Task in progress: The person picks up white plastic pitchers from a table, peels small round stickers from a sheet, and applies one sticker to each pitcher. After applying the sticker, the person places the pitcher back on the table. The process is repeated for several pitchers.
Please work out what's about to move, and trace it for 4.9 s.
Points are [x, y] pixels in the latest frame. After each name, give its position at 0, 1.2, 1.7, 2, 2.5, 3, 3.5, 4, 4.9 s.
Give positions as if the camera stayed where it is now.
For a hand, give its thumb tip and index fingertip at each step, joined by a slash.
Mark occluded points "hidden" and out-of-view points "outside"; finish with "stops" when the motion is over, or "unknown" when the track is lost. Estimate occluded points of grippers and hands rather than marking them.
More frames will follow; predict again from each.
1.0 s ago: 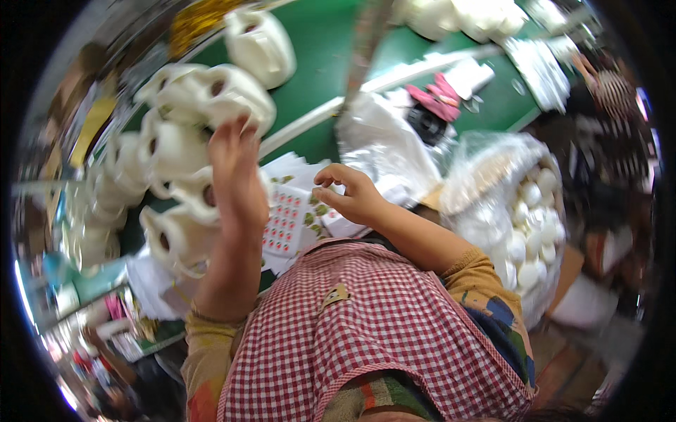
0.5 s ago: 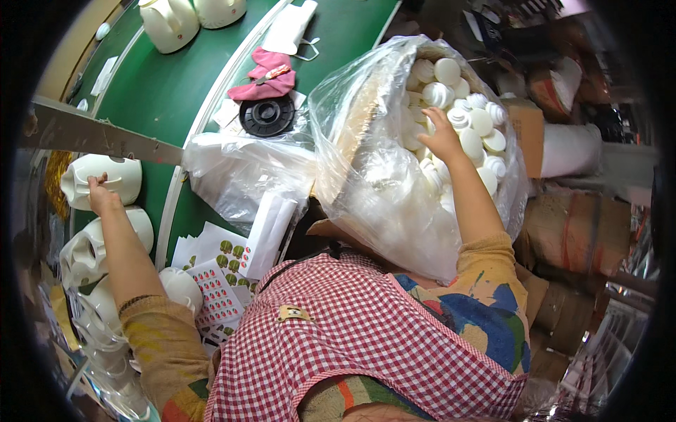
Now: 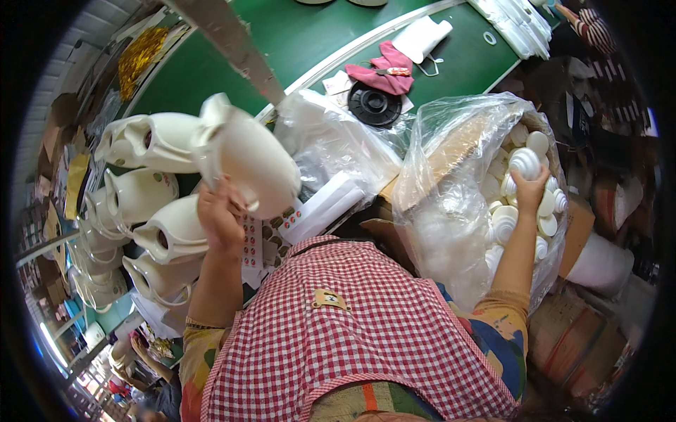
white plastic pitcher: [246, 158] [251, 203] [267, 197] [273, 193] [267, 192] [253, 197] [219, 188] [219, 193] [240, 185]
round white screw lid: [525, 164] [319, 170] [337, 161] [347, 157] [337, 157] [305, 165] [233, 131] [227, 139] hidden
left hand: [224, 178]/[227, 179] [289, 215]/[290, 203] [308, 215]/[306, 200] [295, 210]/[294, 197] [287, 206]/[289, 196] [275, 201]/[276, 190] [227, 188]/[231, 184] [222, 191]/[226, 188] [231, 153]/[232, 150]
right hand: [513, 169]/[537, 163] [318, 195]/[298, 156] [322, 184]/[327, 130] [339, 181]/[355, 133] [319, 174]/[334, 129] [301, 185]/[282, 149] [306, 212]/[304, 203] [309, 214]/[301, 204] [320, 208]/[315, 208]

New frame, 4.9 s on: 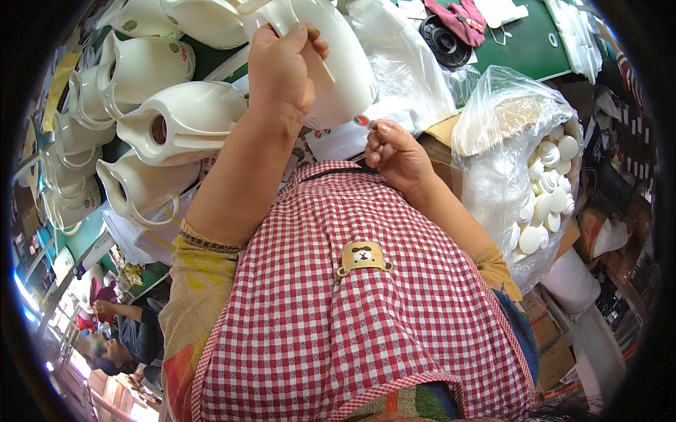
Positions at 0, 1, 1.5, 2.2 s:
white plastic pitcher: [322, 61] [340, 59] [339, 62] [408, 48]
small round red and green sticker: [361, 120] [347, 99] [350, 100] hidden
left hand: [302, 26]/[302, 24] [310, 21]/[312, 17] [312, 21]/[313, 19] [440, 128]/[439, 108]
right hand: [381, 126]/[372, 125] [363, 133]/[351, 106] [346, 154]/[373, 101] [436, 94]/[434, 87]

